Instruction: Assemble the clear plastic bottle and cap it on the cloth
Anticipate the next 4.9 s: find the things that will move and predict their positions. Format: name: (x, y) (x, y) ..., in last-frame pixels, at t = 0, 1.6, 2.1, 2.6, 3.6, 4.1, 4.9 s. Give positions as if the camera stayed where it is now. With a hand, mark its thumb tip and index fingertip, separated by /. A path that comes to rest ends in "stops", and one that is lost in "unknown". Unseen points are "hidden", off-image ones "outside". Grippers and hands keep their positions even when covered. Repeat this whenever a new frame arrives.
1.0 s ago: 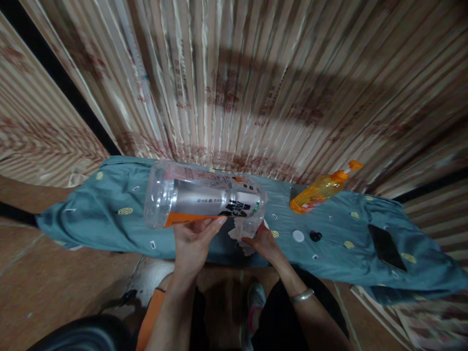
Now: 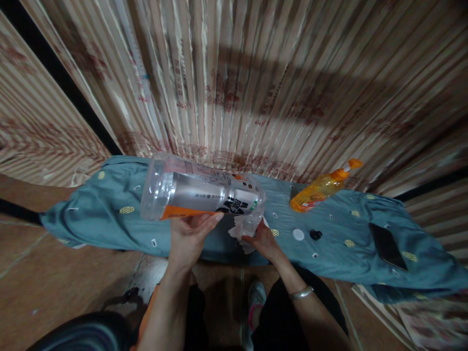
large clear bottle with silver and orange label: (202, 192) hidden (204, 187) (204, 187) (204, 184) (206, 181) (209, 178)

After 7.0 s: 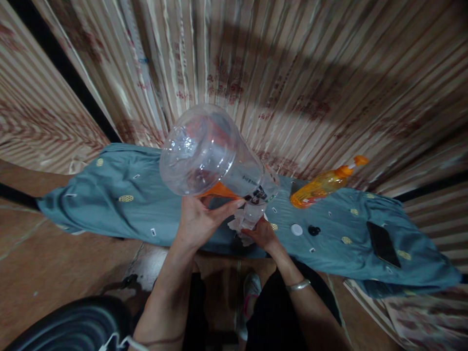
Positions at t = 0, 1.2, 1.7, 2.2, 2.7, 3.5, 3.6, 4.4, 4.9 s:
large clear bottle with silver and orange label: (217, 162) (220, 162) (203, 184) (210, 191) (222, 196) (214, 189) stops
left hand: (251, 201)/(231, 189) (248, 200)/(236, 196) (222, 199)/(205, 186) (215, 198)/(212, 197) (211, 202)/(227, 201) (205, 202)/(224, 199) (205, 202)/(225, 199) (258, 231)/(245, 201) (256, 227)/(251, 201)
right hand: (243, 229)/(249, 210) (243, 229)/(249, 210) (243, 229)/(247, 211) (243, 228)/(248, 211) (243, 229)/(249, 211) (243, 228)/(250, 212) (243, 228)/(250, 212) (242, 230)/(246, 208) (293, 226)/(297, 208)

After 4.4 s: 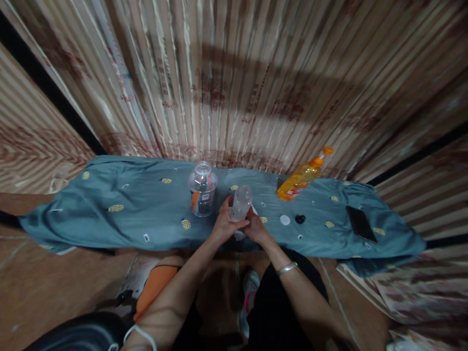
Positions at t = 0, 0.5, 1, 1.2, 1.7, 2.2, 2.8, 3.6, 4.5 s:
black bottle cap: (300, 218) (298, 218) (296, 217) (293, 212) (246, 188) stops
left hand: (248, 224)/(234, 198) (247, 221)/(240, 198) (244, 223)/(243, 200) stops
right hand: (234, 227)/(237, 205) (281, 218)/(283, 201) (297, 220)/(291, 211) (286, 212)/(285, 213) (252, 194)/(242, 189) (247, 196)/(251, 194) (242, 195)/(253, 193) (246, 198)/(249, 193) (243, 194)/(250, 189)

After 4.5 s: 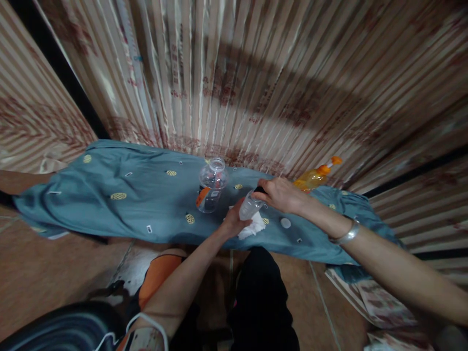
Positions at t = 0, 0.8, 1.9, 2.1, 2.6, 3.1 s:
white tissue: (253, 225) (256, 225) (255, 206) (260, 203) (258, 200) (259, 208)
right hand: (252, 193)/(259, 189) (261, 216)/(267, 224) (263, 208)/(261, 195) (253, 199)/(263, 189) (244, 192)/(246, 193) (252, 197)/(260, 191)

